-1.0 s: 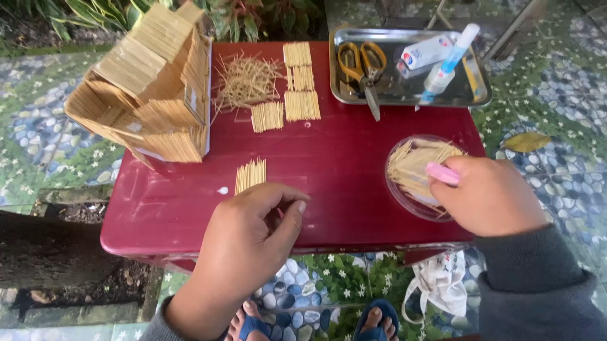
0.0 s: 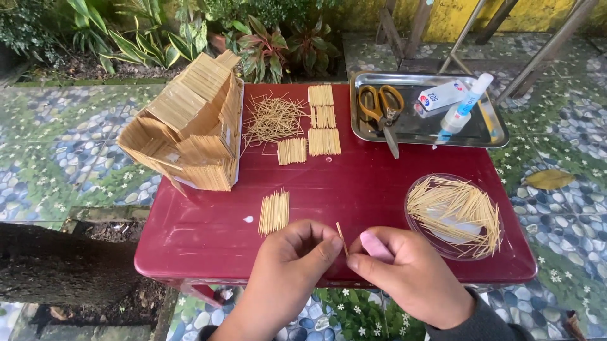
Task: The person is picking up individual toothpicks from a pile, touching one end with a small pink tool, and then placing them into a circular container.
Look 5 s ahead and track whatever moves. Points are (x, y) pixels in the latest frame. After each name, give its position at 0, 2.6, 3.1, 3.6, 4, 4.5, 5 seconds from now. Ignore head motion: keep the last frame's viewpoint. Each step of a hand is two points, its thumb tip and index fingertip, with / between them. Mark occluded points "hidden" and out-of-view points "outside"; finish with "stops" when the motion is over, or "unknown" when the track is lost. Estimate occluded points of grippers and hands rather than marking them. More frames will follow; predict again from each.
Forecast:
pink nail file block: (376, 247) (412, 220) (420, 214) (425, 206) (386, 226) (374, 232) (399, 212)
wooden toothpick: (342, 240) (387, 240) (395, 231) (399, 226) (363, 246) (353, 243) (338, 235)
right hand: (349, 258)/(356, 271) (387, 224)/(411, 246) (399, 216)/(404, 236) (404, 213)/(411, 229) (365, 233)/(374, 248) (353, 238)/(351, 245) (393, 206)/(390, 232)

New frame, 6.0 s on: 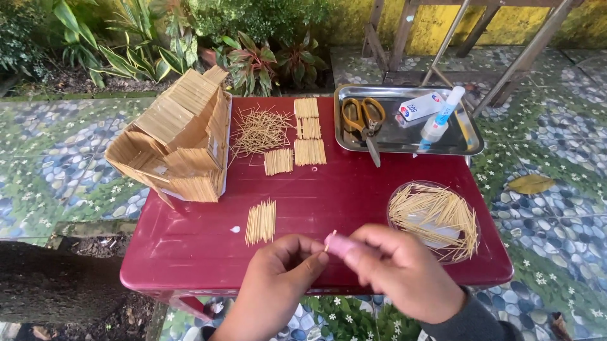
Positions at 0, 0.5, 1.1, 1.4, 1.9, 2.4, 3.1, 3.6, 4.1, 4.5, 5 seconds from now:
pink nail file block: (343, 246) (342, 246) (354, 232) (337, 259) (342, 252) (357, 232) (355, 236) (348, 275) (347, 271) (353, 258) (428, 205)
wooden toothpick: (329, 243) (330, 246) (329, 250) (311, 243) (331, 250) (329, 252) (326, 252) (330, 254) (320, 244) (251, 151) hidden
left hand: (325, 257)/(327, 262) (325, 258)/(327, 266) (322, 257)/(321, 267) (318, 247)/(318, 260) (332, 267)/(333, 266) (330, 267)/(331, 271) (325, 262)/(328, 272) (331, 263)/(331, 275) (318, 258)/(325, 266) (254, 185)/(252, 175) (296, 238)/(309, 232)
right hand: (344, 252)/(345, 267) (338, 250)/(346, 269) (356, 239)/(336, 231) (334, 264)/(323, 268) (340, 256)/(335, 261) (352, 243)/(355, 257) (352, 247)/(350, 249) (331, 292)/(327, 244) (329, 289)/(330, 235) (336, 272)/(338, 233) (417, 216)/(409, 209)

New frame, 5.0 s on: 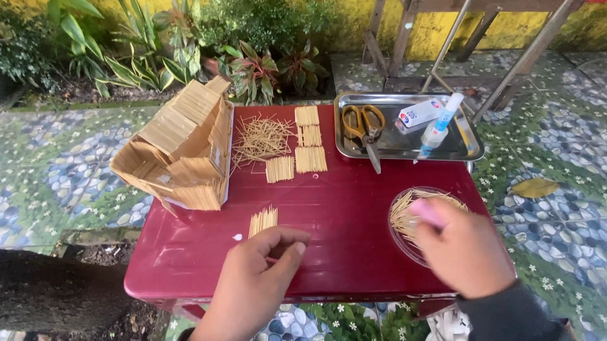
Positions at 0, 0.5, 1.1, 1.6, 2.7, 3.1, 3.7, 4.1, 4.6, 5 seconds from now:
pink nail file block: (428, 212) (441, 230) (424, 221) (363, 249) (365, 266) (364, 269) (362, 275) (358, 278) (355, 276) (388, 242)
wooden toothpick: hidden hidden (387, 213) (318, 253) (329, 256) (328, 258) (325, 259) (325, 258) (320, 250) (304, 236)
left hand: (297, 247)/(310, 241) (284, 237)/(299, 237) (302, 250)/(313, 248) (325, 257)/(333, 259) (315, 259)/(315, 245) (314, 261)/(308, 255) (312, 259)/(302, 262) (313, 257)/(302, 265) (319, 260)/(312, 263) (297, 237)/(297, 245)
right hand: (418, 223)/(410, 216) (431, 239)/(458, 256) (400, 230)/(410, 252) (343, 263)/(345, 272) (339, 270)/(343, 275) (340, 270)/(344, 275) (336, 270)/(346, 280) (333, 271)/(347, 285) (332, 272)/(342, 285) (363, 245)/(357, 239)

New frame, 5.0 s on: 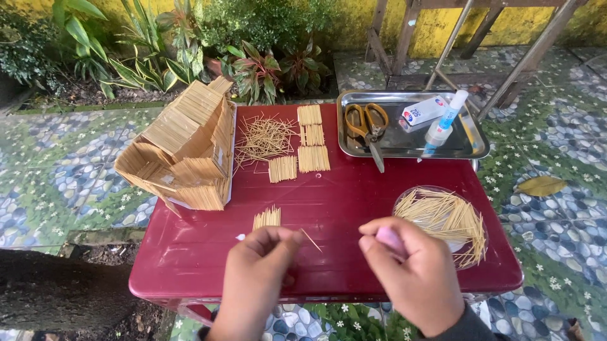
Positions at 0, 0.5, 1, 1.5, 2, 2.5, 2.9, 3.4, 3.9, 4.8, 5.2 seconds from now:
pink nail file block: (390, 240) (412, 227) (466, 207) (456, 226) (446, 231) (440, 234) (434, 235) (439, 227) (432, 235) (425, 214) (380, 236)
wooden toothpick: hidden hidden hidden hidden hidden hidden hidden hidden hidden (383, 244) (348, 260)
left hand: (298, 235)/(298, 242) (258, 160)/(261, 160) (295, 232)/(305, 226) (259, 223)/(274, 221) (262, 232)/(277, 229) (250, 219)/(264, 219) (255, 222)/(269, 221) (258, 224)/(273, 224) (262, 226)/(277, 226) (302, 251)/(312, 245) (346, 278)/(347, 272)
right hand: (364, 242)/(358, 237) (390, 227)/(380, 228) (450, 212)/(444, 215) (432, 247)/(444, 235) (430, 241)/(434, 239) (425, 242)/(427, 236) (427, 237)/(438, 248) (431, 232)/(438, 238) (423, 238)/(436, 245) (397, 218)/(390, 226) (351, 240)/(349, 248)

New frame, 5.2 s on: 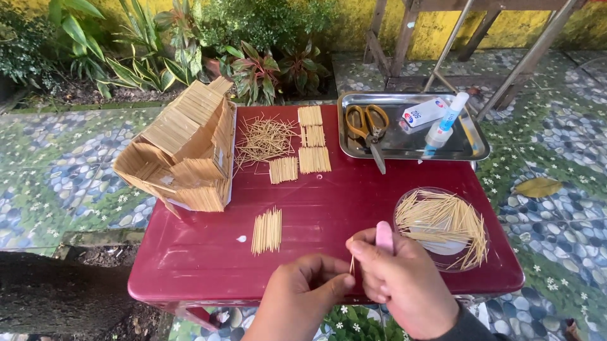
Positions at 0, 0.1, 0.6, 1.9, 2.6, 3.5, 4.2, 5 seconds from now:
pink nail file block: (384, 239) (390, 235) (459, 204) (349, 267) (353, 253) (360, 238) (357, 249) (359, 274)
wooden toothpick: (352, 262) (355, 266) (322, 246) (337, 257) (331, 264) (334, 264) (334, 270) (325, 263)
left hand: (351, 281)/(351, 275) (350, 283)/(352, 283) (317, 260)/(320, 270) (332, 269)/(327, 287) (327, 268)/(325, 281) (337, 276)/(337, 283) (336, 278)/(338, 287) (329, 265)/(327, 278)
right hand: (355, 242)/(353, 250) (363, 237)/(357, 252) (440, 209)/(429, 212) (340, 263)/(347, 284) (352, 256)/(341, 267) (355, 247)/(351, 265) (352, 253)/(356, 276) (342, 297)/(342, 279)

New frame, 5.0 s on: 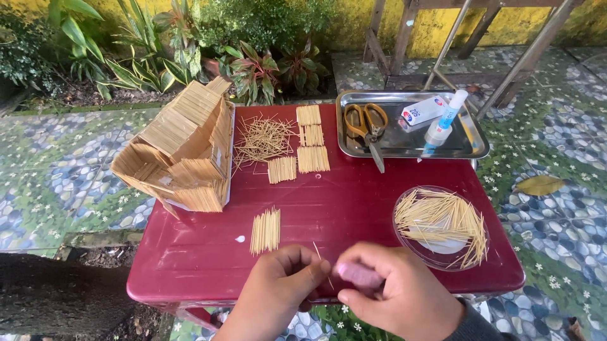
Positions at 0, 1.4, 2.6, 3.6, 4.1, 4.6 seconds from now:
pink nail file block: (357, 274) (386, 240) (447, 226) (437, 213) (355, 247) (349, 270)
wooden toothpick: (322, 262) (301, 239) hidden hidden hidden hidden
wooden toothpick: hidden hidden hidden hidden (318, 249) (339, 259)
left hand: (327, 264)/(325, 278) (297, 258)/(306, 259) (264, 234)/(266, 229) (303, 251)/(309, 243) (330, 257)/(328, 267) (345, 282)/(340, 285)
right hand: (340, 297)/(340, 278) (373, 251)/(362, 220) (429, 242)/(436, 228) (415, 216)/(409, 223) (350, 249)/(349, 268) (344, 270)/(346, 289)

